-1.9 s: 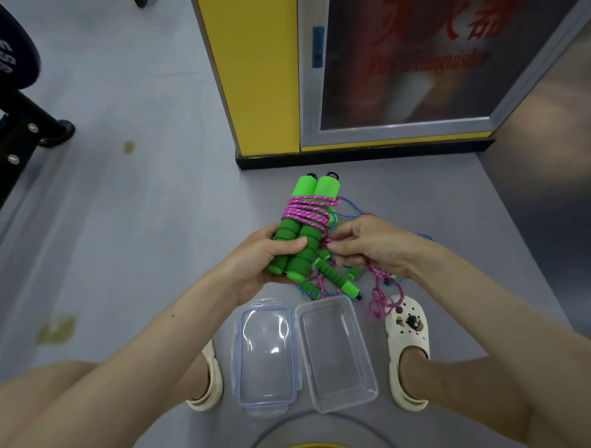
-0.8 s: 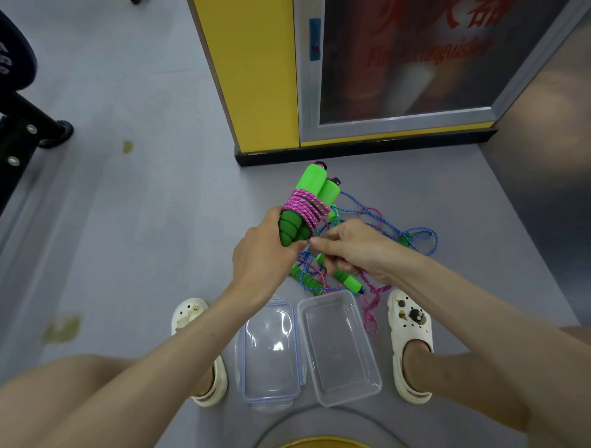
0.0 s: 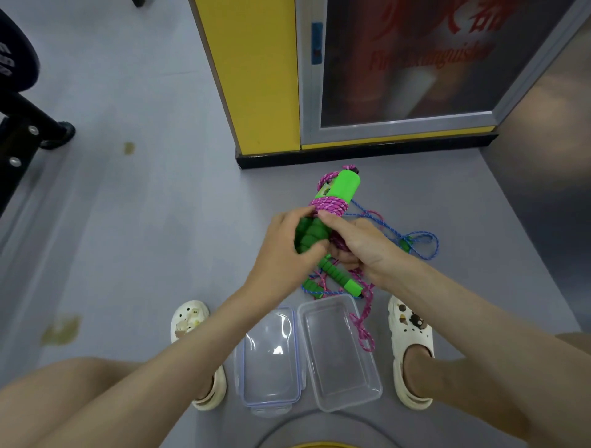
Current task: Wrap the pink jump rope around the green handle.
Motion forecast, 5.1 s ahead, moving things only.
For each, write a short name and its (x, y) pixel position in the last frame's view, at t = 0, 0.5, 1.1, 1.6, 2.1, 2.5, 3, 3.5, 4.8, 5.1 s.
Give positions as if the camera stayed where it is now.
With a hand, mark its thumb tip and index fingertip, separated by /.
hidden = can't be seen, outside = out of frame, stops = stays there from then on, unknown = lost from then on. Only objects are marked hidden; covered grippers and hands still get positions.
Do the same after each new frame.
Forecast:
pink jump rope with green handles: (327, 212) (311, 220) (299, 213) (305, 216) (312, 215) (298, 205) (247, 207) (231, 217) (242, 218) (280, 218)
left hand: (323, 239)/(318, 209) (314, 244)/(309, 231) (299, 236)/(284, 209) (310, 243)/(305, 231) (314, 247)/(304, 223) (302, 233)/(286, 206) (256, 227)/(238, 215) (242, 235)/(225, 223) (251, 238)/(237, 227) (285, 243)/(274, 229)
right hand: (317, 211)/(330, 243) (314, 216)/(324, 251) (313, 250)/(316, 255) (312, 258)/(306, 243) (327, 236)/(322, 244) (339, 241)/(330, 241) (365, 242)/(353, 239) (385, 233)/(377, 240) (400, 232)/(391, 231) (381, 244)/(359, 216)

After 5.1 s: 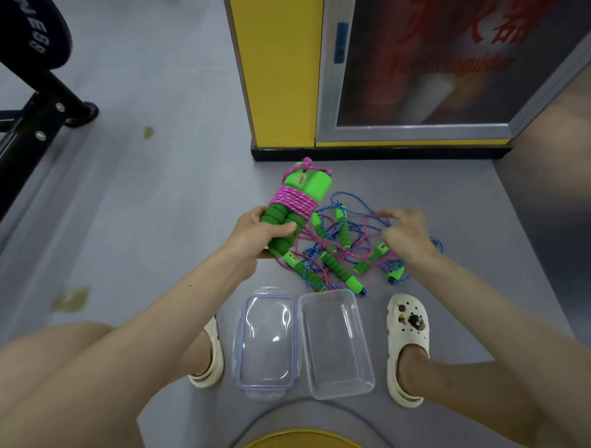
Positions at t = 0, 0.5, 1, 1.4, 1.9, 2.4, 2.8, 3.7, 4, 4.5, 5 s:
pink jump rope with green handles: (293, 205) (317, 219) (318, 218) (333, 212) (333, 211) (327, 208) (326, 210) (325, 233) (314, 230) (308, 223) (331, 225)
left hand: (296, 228)/(286, 214) (317, 244)/(308, 222) (307, 233)/(303, 209) (305, 250)/(312, 218) (327, 217)/(318, 211) (334, 232)/(327, 219) (322, 231)/(313, 200) (341, 228)/(328, 212) (334, 242)/(320, 228) (322, 227)/(299, 215) (332, 241)/(327, 210)
right hand: (387, 239)/(368, 211) (330, 243)/(322, 249) (319, 240)/(318, 257) (322, 209)/(334, 244) (333, 207)/(344, 231) (331, 214)/(341, 244) (332, 239)/(337, 254) (336, 221)/(340, 236) (330, 225)/(343, 249) (327, 238)/(324, 259) (329, 208)/(345, 236)

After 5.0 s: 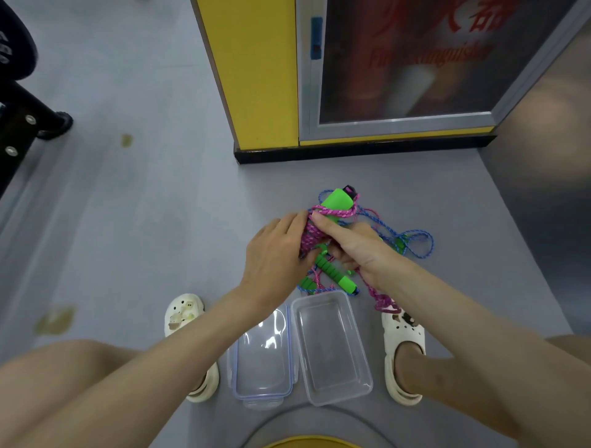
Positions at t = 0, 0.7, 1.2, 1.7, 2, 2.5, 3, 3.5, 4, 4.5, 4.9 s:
pink jump rope with green handles: (314, 232) (295, 236) (290, 246) (255, 231) (255, 237) (247, 236) (255, 236) (244, 229) (252, 234) (274, 252) (292, 286)
left hand: (317, 248)/(310, 216) (318, 244)/(302, 220) (310, 238)/(291, 226) (278, 227)/(256, 212) (278, 232)/(253, 216) (269, 228)/(243, 215) (276, 233)/(251, 218) (267, 223)/(240, 212) (273, 228)/(247, 217) (297, 249)/(287, 237) (310, 305)/(315, 282)
right hand: (310, 215)/(329, 243) (309, 234)/(319, 251) (311, 247)/(314, 257) (335, 247)/(338, 258) (342, 256)/(344, 263) (352, 258)/(345, 256) (351, 234)/(358, 257) (339, 268)/(349, 284) (376, 230)/(367, 237) (367, 220)/(360, 224) (373, 217)/(363, 209)

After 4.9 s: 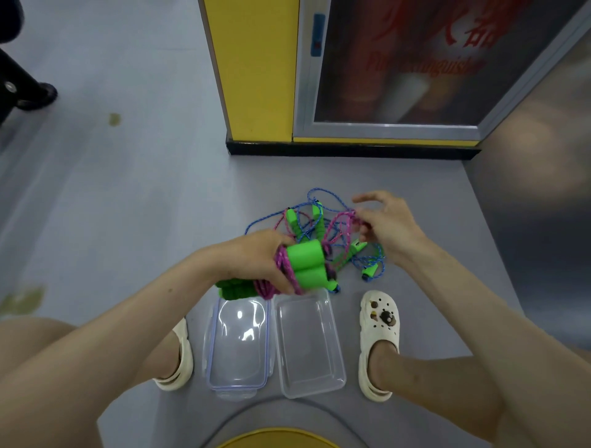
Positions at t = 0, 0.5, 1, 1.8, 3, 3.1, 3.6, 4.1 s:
pink jump rope with green handles: (275, 274) (233, 230) (231, 236) (236, 248) (230, 249) (237, 259) (219, 247) (220, 236)
left hand: (292, 294)/(298, 272) (254, 233)/(246, 215) (255, 236)/(247, 222) (262, 243)/(261, 241) (254, 247)/(253, 244) (263, 262)/(263, 254) (244, 240)/(245, 239) (245, 233)/(243, 223)
right hand: (359, 213)/(351, 205) (355, 230)/(352, 225) (357, 223)/(356, 225) (388, 205)/(385, 211) (384, 221)/(393, 216) (397, 222)/(391, 211) (374, 210)/(374, 225) (380, 222)/(371, 220)

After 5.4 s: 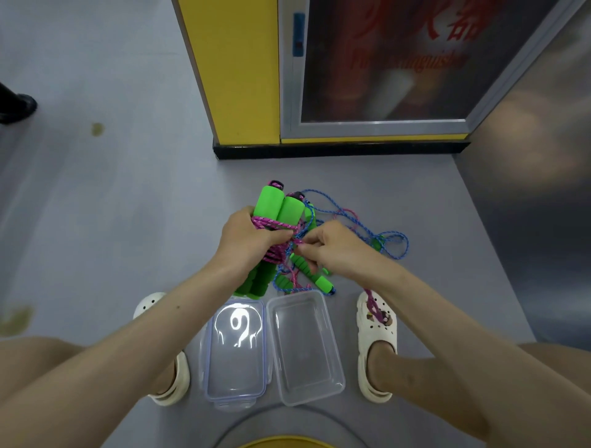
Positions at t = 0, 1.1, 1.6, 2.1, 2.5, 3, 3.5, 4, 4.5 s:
pink jump rope with green handles: (272, 240) (295, 214) (285, 223) (291, 228) (300, 216) (281, 225) (274, 231) (269, 236) (275, 221)
left hand: (292, 233)/(278, 221) (296, 227)/(309, 234) (300, 247)/(275, 224) (289, 249)/(270, 226) (305, 248)/(288, 211) (286, 252)/(273, 214) (278, 265)/(260, 201) (281, 263)/(273, 231) (271, 247)/(285, 239)
right hand: (297, 247)/(306, 267) (291, 220)/(284, 228) (292, 236)/(295, 251) (277, 248)/(290, 265) (292, 215)/(307, 244) (280, 227)/(284, 255) (274, 246)/(275, 253) (294, 205)/(293, 201) (283, 250)/(280, 258)

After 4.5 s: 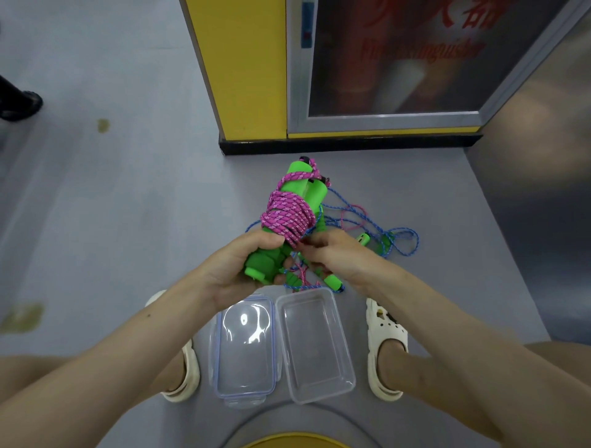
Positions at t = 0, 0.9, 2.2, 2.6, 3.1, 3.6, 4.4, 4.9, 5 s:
pink jump rope with green handles: (287, 219) (282, 222) (315, 244) (313, 235) (287, 217) (276, 216) (285, 227) (284, 219) (285, 218)
left hand: (285, 247)/(298, 238) (293, 242)/(300, 241) (314, 262)/(319, 241) (318, 252)/(310, 225) (299, 244)/(291, 211) (289, 243)/(271, 205) (305, 259)/(287, 216) (303, 249)/(286, 209) (303, 248)/(286, 207)
right hand: (295, 249)/(293, 257) (295, 236)/(292, 226) (326, 200)/(320, 203) (330, 196)/(323, 198) (323, 227)/(309, 234) (307, 244)/(305, 237) (290, 231)/(293, 225) (296, 222)/(293, 214) (297, 221)/(296, 214)

